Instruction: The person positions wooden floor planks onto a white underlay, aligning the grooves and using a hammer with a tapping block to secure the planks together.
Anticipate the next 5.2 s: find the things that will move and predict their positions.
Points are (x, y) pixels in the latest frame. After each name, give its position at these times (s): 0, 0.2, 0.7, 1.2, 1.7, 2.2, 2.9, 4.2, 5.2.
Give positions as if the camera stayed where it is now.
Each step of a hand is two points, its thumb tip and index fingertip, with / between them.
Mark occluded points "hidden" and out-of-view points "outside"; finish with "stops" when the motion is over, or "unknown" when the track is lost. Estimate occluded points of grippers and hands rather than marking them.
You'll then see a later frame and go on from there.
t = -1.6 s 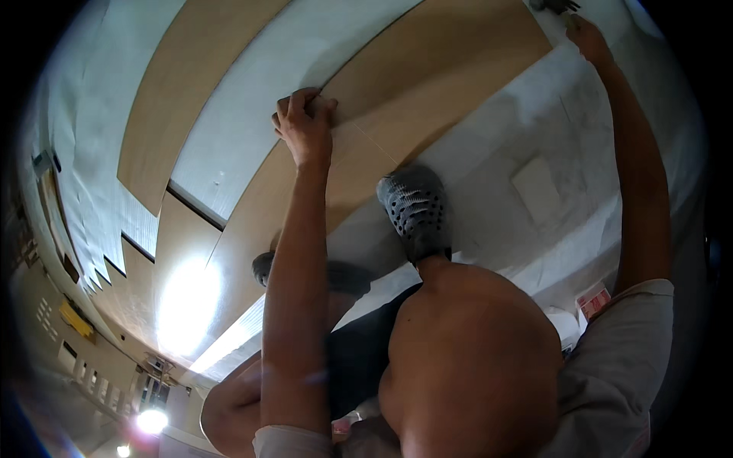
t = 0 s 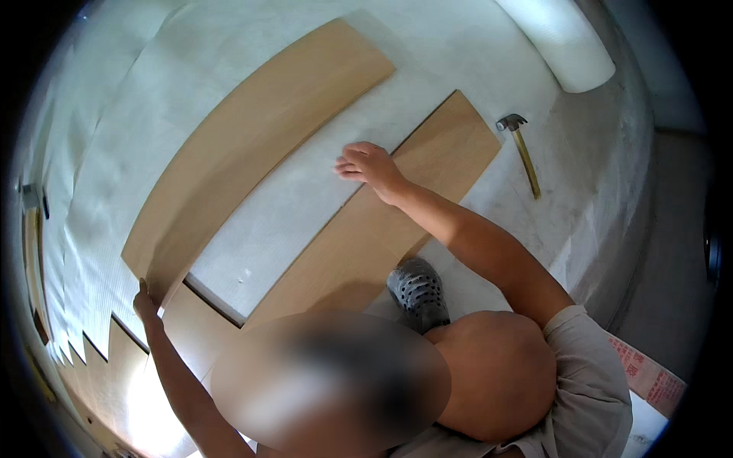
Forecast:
light wooden floor plank: (246, 135) (245, 161) (316, 193) (339, 194) (330, 190) (328, 190) (325, 184) (305, 197) (305, 197)
light wooden floor plank: hidden hidden (236, 144) (236, 144) (233, 130) (226, 120) (227, 117) (227, 117) (178, 177)
left hand: (140, 280)/(151, 290) (152, 298)/(152, 299) (244, 305)/(231, 307) (214, 270)/(196, 259) (213, 203)/(200, 181) (200, 205)/(186, 192) (221, 173)/(223, 171) (224, 180)/(229, 180) (178, 216)/(184, 203)
right hand: (350, 151)/(347, 154) (333, 112)/(325, 116) (440, 125)/(431, 121) (437, 142)/(431, 139) (434, 136)/(429, 130) (432, 135)/(425, 131) (420, 137)/(426, 151) (306, 101)/(301, 106) (366, 49)/(349, 52)

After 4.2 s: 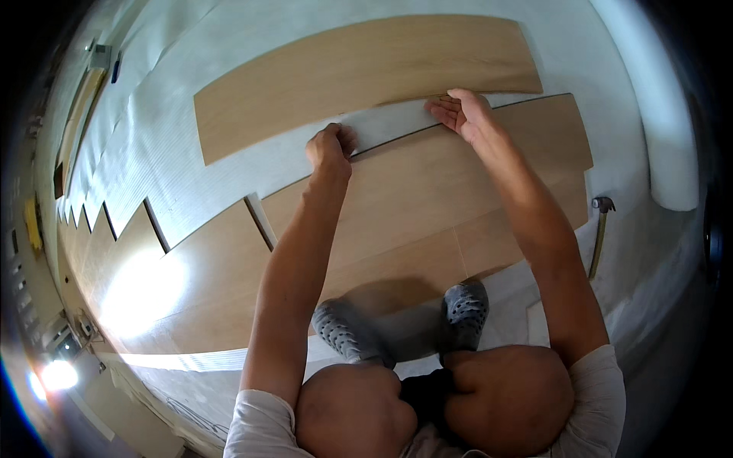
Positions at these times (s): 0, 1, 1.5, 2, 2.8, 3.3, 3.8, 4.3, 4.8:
light wooden floor plank: (429, 183) (429, 183) (429, 183) (429, 183) (422, 174) (411, 163) (408, 162) (402, 166) (401, 172)
light wooden floor plank: (366, 64) (298, 98) (244, 300) (236, 313) (203, 327) stops
left hand: (336, 124)/(340, 127) (280, 138)/(290, 128) (222, 323)/(222, 317) (259, 329)/(266, 320) (295, 245)/(278, 237) (275, 228)/(266, 229) (255, 187)/(251, 179) (260, 191)/(254, 187) (255, 196)/(247, 187)
right hand: (452, 92)/(443, 92) (528, 76)/(507, 69) (388, 257)/(371, 230) (330, 308)/(318, 294) (579, 121)/(587, 118) (580, 101)/(581, 100) (576, 102)/(577, 99) (589, 104)/(589, 99) (633, 108)/(631, 103)

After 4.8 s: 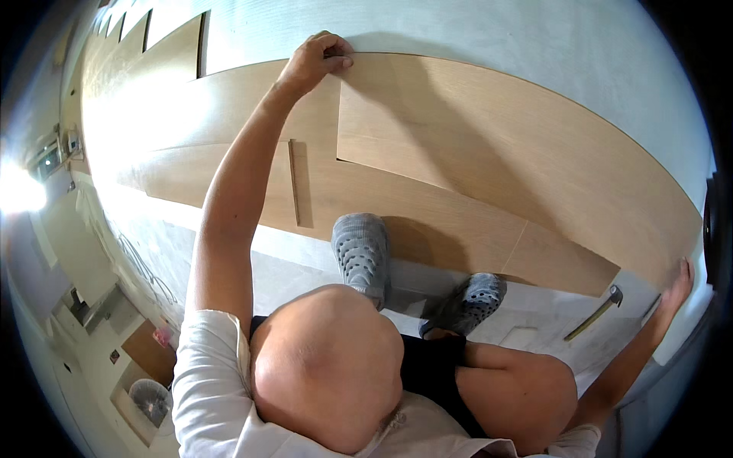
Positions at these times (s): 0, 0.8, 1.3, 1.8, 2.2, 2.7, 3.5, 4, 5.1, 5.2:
claw hammer with yellow handle: (600, 311) (600, 311) (600, 311) (600, 311) (600, 311) (600, 311) (600, 311) hidden (620, 307) (640, 296)
white tapping block: (519, 339) (519, 339) (519, 339) (519, 339) (519, 339) (524, 340) (532, 342) (672, 226) (665, 229) (666, 231)
light wooden floor plank: (515, 143) (529, 165) (510, 149) (501, 165) (521, 147) stops
left hand: (349, 62)/(343, 48) (344, 109)/(290, 61) (344, 107)/(290, 59) (292, 114)/(260, 71) (298, 100)/(268, 63) (336, 97)/(294, 54) (460, 94)/(486, 75) (579, 241)/(591, 234) (631, 237)/(641, 229) (632, 238)/(641, 230)
right hand: (685, 258)/(685, 253) (680, 254)/(680, 252) (659, 224)/(659, 224) (622, 215)/(628, 217) (596, 246)/(606, 239) (520, 341)/(529, 335) (507, 343)/(539, 344) (633, 204)/(654, 209) (615, 301)/(613, 302) (634, 287)/(632, 288)

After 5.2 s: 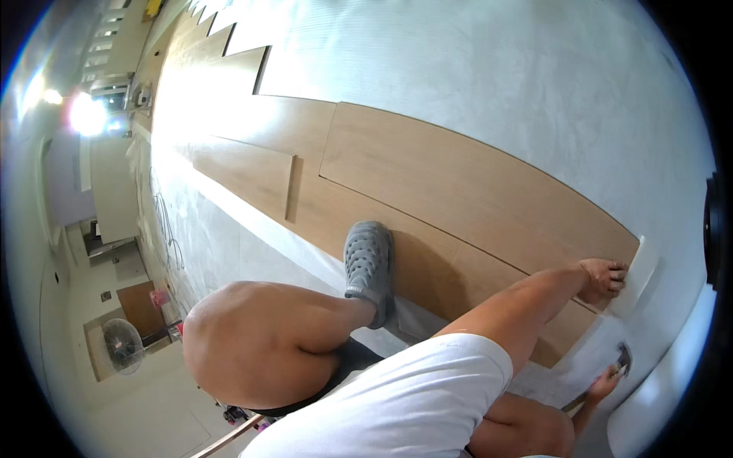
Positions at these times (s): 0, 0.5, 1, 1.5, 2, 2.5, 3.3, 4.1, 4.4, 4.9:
claw hammer with yellow handle: (614, 372) (647, 327) (649, 323) (648, 316) (640, 326) (632, 323) stops
white tapping block: (634, 278) (633, 276) (633, 275) (632, 276) (619, 278) (619, 278) (619, 278) hidden hidden hidden
left hand: (604, 297)/(617, 290) (603, 295)/(612, 290) (606, 293)/(610, 290) (605, 292)/(611, 289) (407, 173)/(438, 149) (347, 176)/(331, 149) (380, 129)/(358, 107) (324, 103)/(314, 92) (330, 113)/(320, 99) (314, 62)/(303, 48)
right hand: (611, 365)/(609, 367) (649, 324)/(648, 326) (644, 313)/(644, 314) (645, 308)/(646, 310) (642, 305)/(652, 302) (572, 281)/(597, 265) (564, 291)/(598, 279) (452, 44)/(450, 26) (394, 7)/outside (399, 17)/(395, 1)

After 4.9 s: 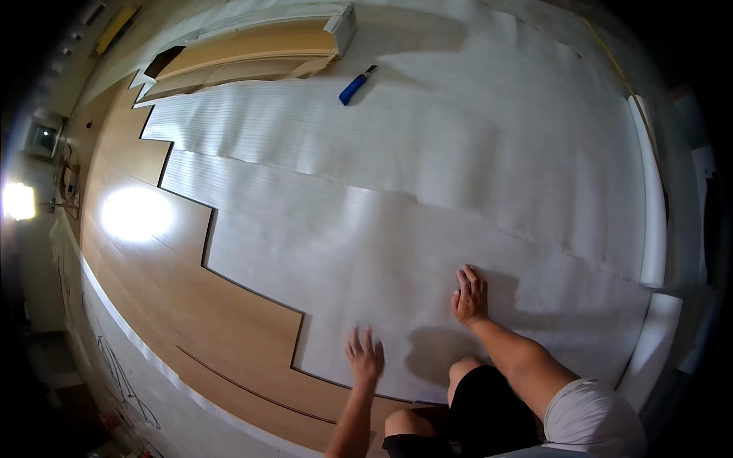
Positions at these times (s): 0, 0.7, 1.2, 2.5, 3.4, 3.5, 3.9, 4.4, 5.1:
wooden floor plank with tan underside: (252, 45) (252, 45) (257, 46) (298, 105) (369, 253) (237, 241) hidden (637, 409) (500, 390)
left hand: (375, 339)/(364, 323) (338, 192)/(328, 178) (340, 204)/(331, 186) (341, 194)/(331, 179) (364, 436)/(335, 354) unknown
right hand: (460, 293)/(461, 273) (448, 267)/(445, 253) (324, 51)/(334, 49) (438, 178)/(434, 177) (583, 342)/(571, 336) (540, 339)/(539, 331) (615, 423)/(611, 411) unknown

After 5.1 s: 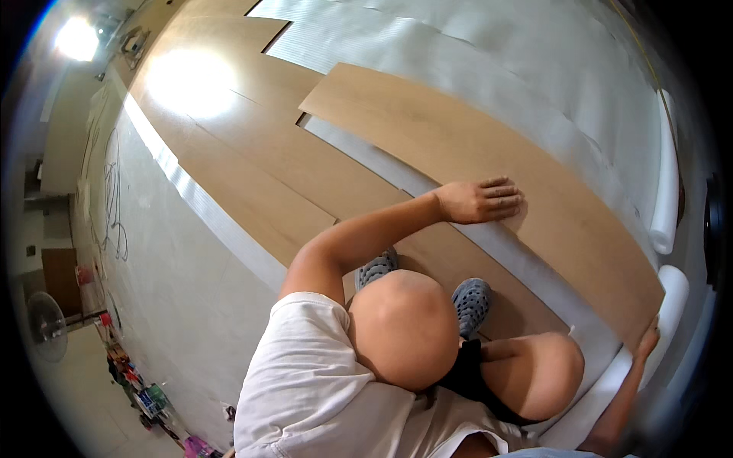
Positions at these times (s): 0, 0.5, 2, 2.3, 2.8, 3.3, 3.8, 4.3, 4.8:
claw hammer with yellow handle: (555, 384) (555, 384) (555, 384) (555, 384) (555, 384) (555, 384) (561, 374) (566, 371) (563, 335)
wooden floor plank with tan underside: (504, 172) (481, 180) (470, 191) (470, 188) (487, 230) (509, 241) (504, 231) (516, 241) (493, 222)
left hand: (494, 214)/(518, 211) (471, 227)/(495, 223) (472, 231)/(492, 225) (471, 230)/(492, 226) (454, 239)/(475, 231) (421, 219)/(445, 207) (420, 219)/(446, 208) (484, 204)/(497, 201) (508, 256)/(519, 236)
right hand: (617, 311)/(611, 306) (618, 316)/(611, 314) (619, 321)/(612, 322) (619, 324)/(612, 325) (589, 319)/(586, 319) (581, 300)/(582, 299) (550, 378)/(557, 378) (556, 372)/(554, 379) (550, 346)/(548, 345)

